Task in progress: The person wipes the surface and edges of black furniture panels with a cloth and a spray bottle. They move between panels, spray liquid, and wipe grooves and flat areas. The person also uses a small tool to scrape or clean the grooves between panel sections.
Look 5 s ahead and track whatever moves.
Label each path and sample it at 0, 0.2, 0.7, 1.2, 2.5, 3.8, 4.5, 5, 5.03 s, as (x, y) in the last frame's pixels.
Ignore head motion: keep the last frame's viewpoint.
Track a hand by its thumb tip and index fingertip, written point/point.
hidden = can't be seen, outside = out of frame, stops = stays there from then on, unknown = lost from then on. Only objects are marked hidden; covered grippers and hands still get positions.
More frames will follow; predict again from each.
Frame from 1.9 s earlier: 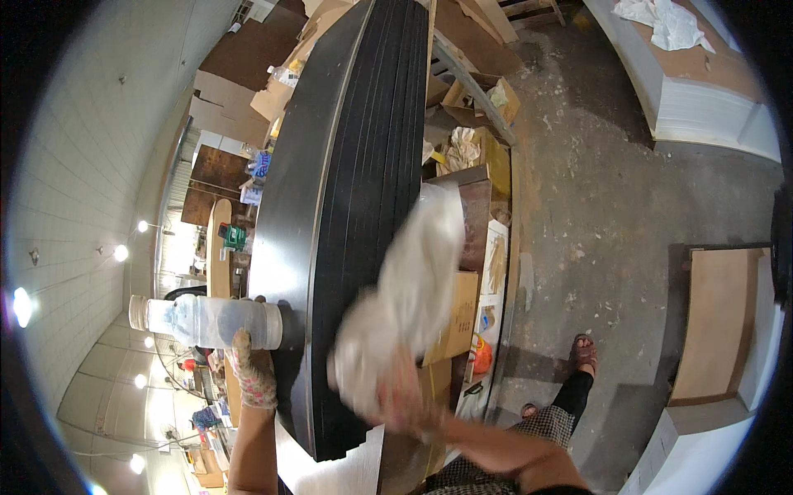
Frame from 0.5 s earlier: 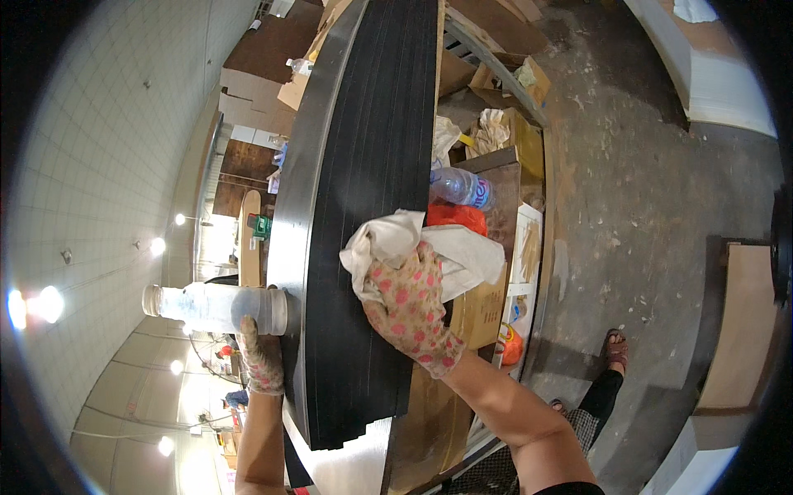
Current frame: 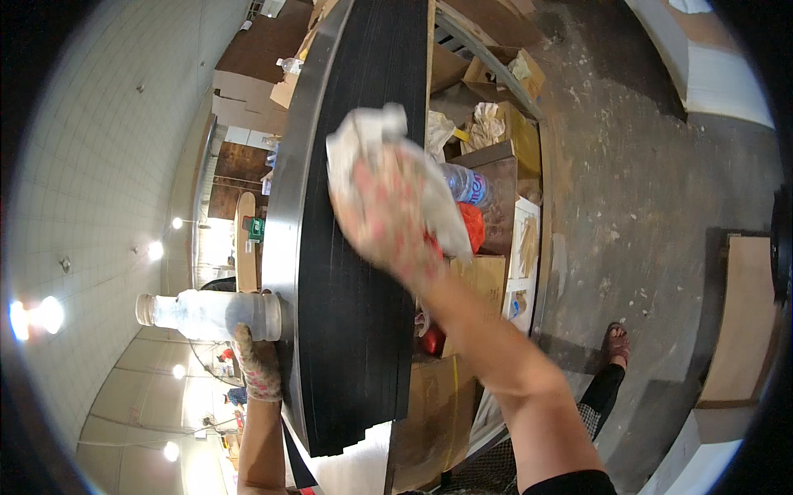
clear plastic bottle with white cap: (211, 314) (212, 314) (213, 315) (209, 312) (209, 303) (214, 432) (396, 481) (342, 472) (330, 471)
white wiping cloth: (390, 173) (377, 177) (373, 237) (388, 293) (414, 279) (471, 442) (489, 468) (415, 443) (407, 433)
left hand: (234, 326)/(248, 296) (233, 325)/(249, 295) (239, 327)/(250, 299) (233, 321)/(248, 294) (234, 312)/(249, 284) (249, 469)/(256, 411) outside/(390, 477) outside/(369, 462) outside/(357, 457)
right hand: (341, 205)/(354, 174) (318, 235)/(327, 192) (313, 272)/(305, 227) (354, 322)/(347, 296) (365, 304)/(371, 279) (487, 431)/(480, 413) (438, 471)/(441, 455) (391, 444)/(398, 430) (383, 434)/(391, 420)

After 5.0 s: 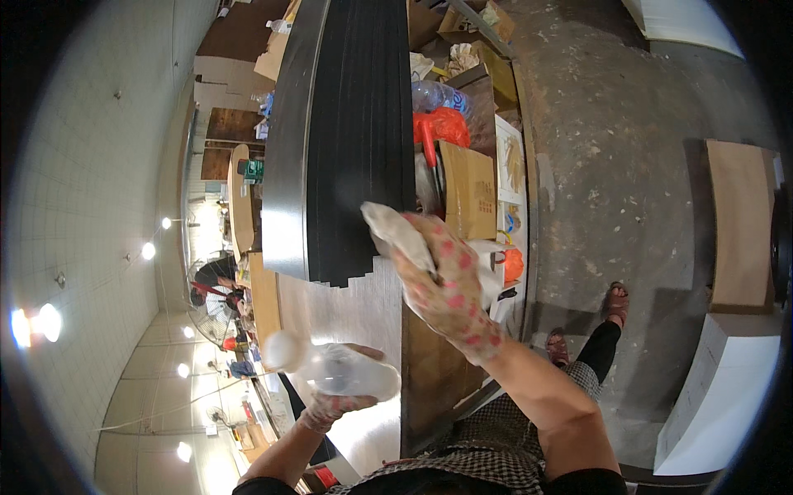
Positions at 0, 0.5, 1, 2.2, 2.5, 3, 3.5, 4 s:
clear plastic bottle with white cap: (335, 368) (273, 320) (271, 319) (217, 168) (218, 171) (217, 175) (220, 178) (235, 169)
white wiping cloth: (419, 250) (416, 270) (402, 252) (431, 122) (419, 110) (412, 101) (406, 63) (387, 61)
left hand: (381, 407)/(365, 348) (330, 344)/(273, 277) (327, 341)/(278, 276) (246, 171)/(258, 148) (248, 172)/(261, 152) (240, 178)/(258, 157) (248, 180)/(257, 161) (256, 170)/(258, 150)
right hand: (393, 264)/(399, 224) (379, 290)/(372, 251) (376, 288)/(368, 250) (380, 149)/(372, 123) (385, 132)/(378, 110) (377, 134)/(362, 108) (375, 90)/(364, 65) (352, 101)/(340, 66)

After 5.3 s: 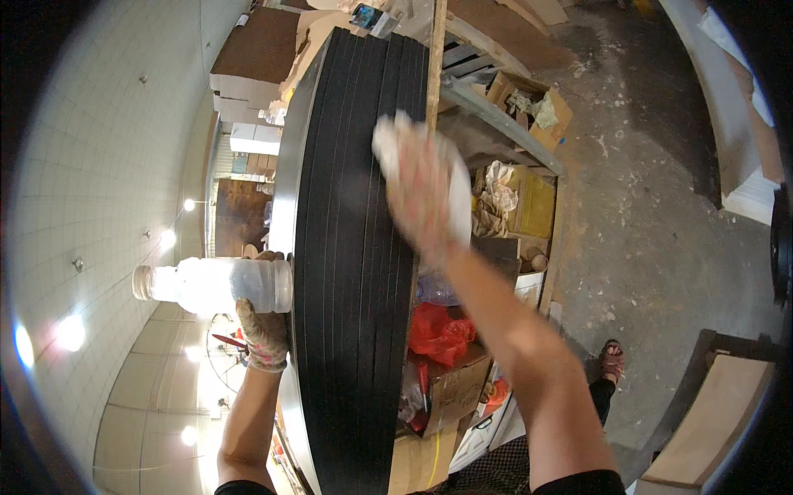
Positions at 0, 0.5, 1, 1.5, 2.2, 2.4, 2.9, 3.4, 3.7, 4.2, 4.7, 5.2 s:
clear plastic bottle with white cap: (214, 285) (218, 289) (227, 230) (240, 168) (234, 169) (238, 171) (260, 184) (249, 214) (250, 221) (248, 211) (251, 223) (256, 205)
white wiping cloth: (419, 167) (372, 214) (374, 195) (404, 160) (444, 64) (432, 108) (390, 39) (403, 70) (367, 101) (340, 85) (369, 80) (400, 53)
left hand: (238, 301)/(258, 253) (243, 307)/(260, 262) (253, 243)/(269, 210) (266, 171)/(284, 159) (258, 159)/(279, 168) (264, 158)/(279, 167) (281, 160)/(294, 164) (273, 195)/(273, 211) (278, 204)/(276, 217) (269, 189)/(277, 212) (271, 203)/(279, 222) (278, 188)/(277, 201)
right hand: (403, 182)/(404, 147) (341, 238)/(336, 203) (350, 219)/(337, 175) (360, 185)/(352, 146) (410, 102)/(409, 72) (423, 138)/(411, 109) (380, 30)/(381, 40) (398, 76)/(392, 79) (349, 111)/(349, 117) (334, 98)/(320, 98) (355, 97)/(348, 102) (414, 46)/(392, 58)

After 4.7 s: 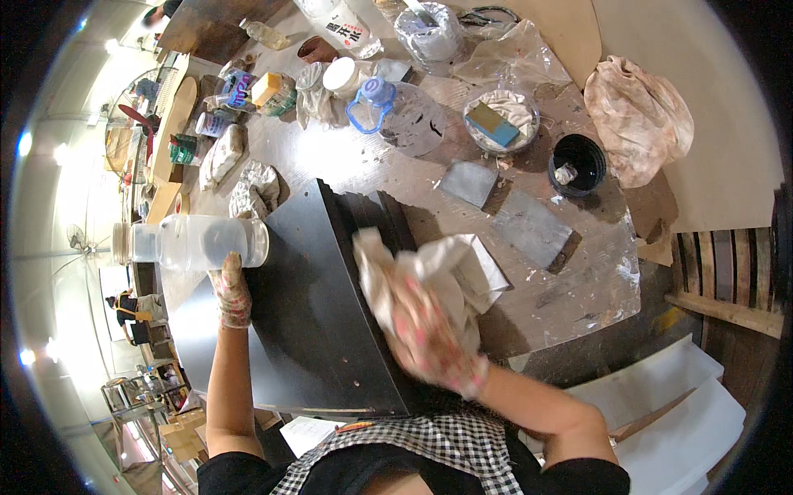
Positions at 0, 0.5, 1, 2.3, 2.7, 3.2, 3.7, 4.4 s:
clear plastic bottle with white cap: (193, 243) (204, 227) (203, 231) (206, 359) (198, 357) (206, 342) (191, 341) (173, 364)
white wiping cloth: (424, 285) (456, 346) (494, 363) (372, 179) (232, 265) hidden hidden (206, 277)
left hand: (225, 253)/(224, 228) (239, 239)/(231, 221) (240, 247)/(236, 225) (223, 363)/(203, 327) (212, 360)/(196, 329) (216, 365)/(202, 323) (204, 371)/(194, 339) (181, 376)/(178, 359)
right hand: (382, 318)/(378, 285) (444, 394)/(432, 368) (476, 354)/(473, 343) (354, 189)/(378, 198) (231, 270)/(248, 270) (386, 185)/(404, 183) (250, 257)/(258, 257) (204, 279)/(208, 276)

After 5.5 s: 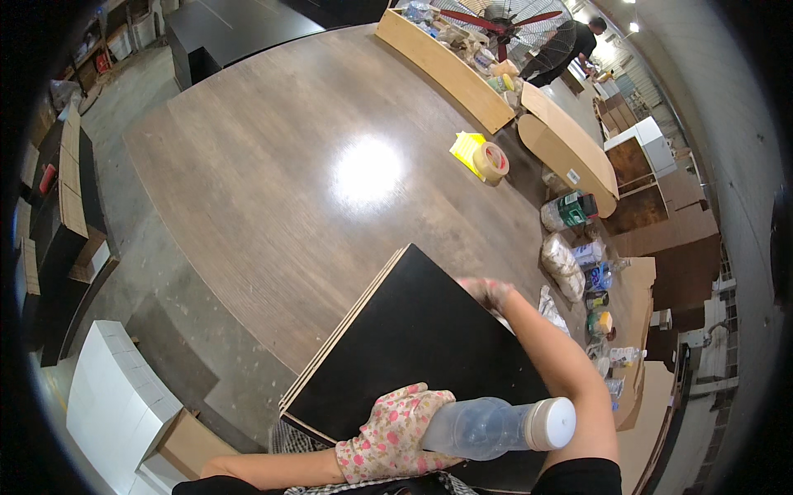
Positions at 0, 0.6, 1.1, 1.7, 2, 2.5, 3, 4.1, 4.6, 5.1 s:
clear plastic bottle with white cap: (493, 428) (414, 381) (468, 395) (492, 401) (575, 367) (594, 307) (574, 287) hidden (596, 317) (596, 317)
white wiping cloth: hidden (525, 335) (553, 364) (580, 394) (565, 397) (573, 447) (567, 446) outside outside outside
stained grey crumpled rag: (551, 313) (551, 313) (551, 313) (551, 313) (551, 313) (551, 313) (551, 313) (573, 339) (559, 377) (547, 468)
left hand: (460, 456)/(457, 402) (438, 434)/(418, 386) (465, 414)/(450, 372) (492, 432)/(482, 382) (555, 409)/(563, 365) (590, 330)/(594, 303) (571, 306)/(573, 285) (594, 326)/(598, 317) (614, 337)/(614, 316) (602, 447)/(601, 431)
right hand: (443, 308)/(436, 305) (520, 367)/(509, 359) (561, 387)/(555, 381) (583, 406)/(588, 398) (547, 428)/(549, 418) (540, 478)/(555, 468) (537, 477)/(556, 465) outside outside outside

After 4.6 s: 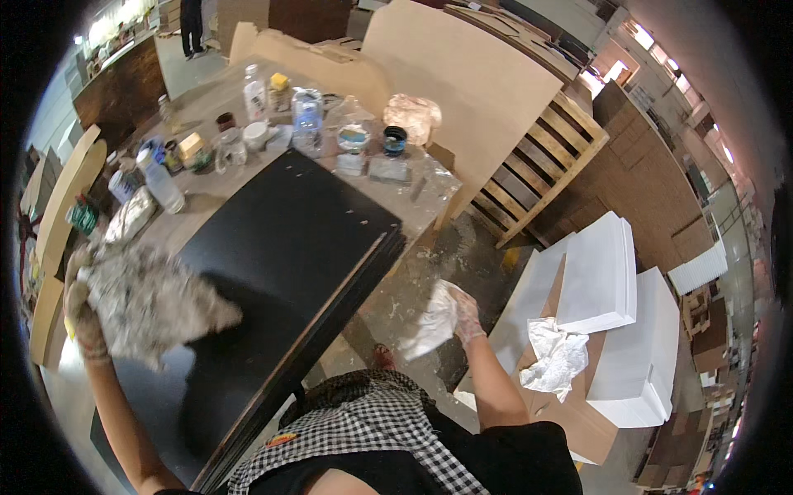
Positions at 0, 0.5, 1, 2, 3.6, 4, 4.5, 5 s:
white wiping cloth: (434, 322) (534, 314) (559, 322) hidden hidden hidden hidden hidden
stained grey crumpled rag: (151, 302) (351, 274) (448, 255) (301, 440) (297, 459) (294, 433) (285, 432) (214, 444)
left hand: (76, 285)/(82, 257) (225, 235)/(232, 212) (345, 225)/(333, 209) (273, 393)/(279, 375) (271, 407)/(271, 389) (269, 401)/(276, 387) (266, 391)/(274, 379) (203, 370)/(200, 335)
right hand: (449, 289)/(442, 286) (545, 296)/(540, 298) (513, 291)/(514, 284) (400, 336)/(346, 320) (389, 404)/(305, 431) (412, 358)/(313, 372) (404, 373)/(300, 389) (303, 363)/(232, 223)

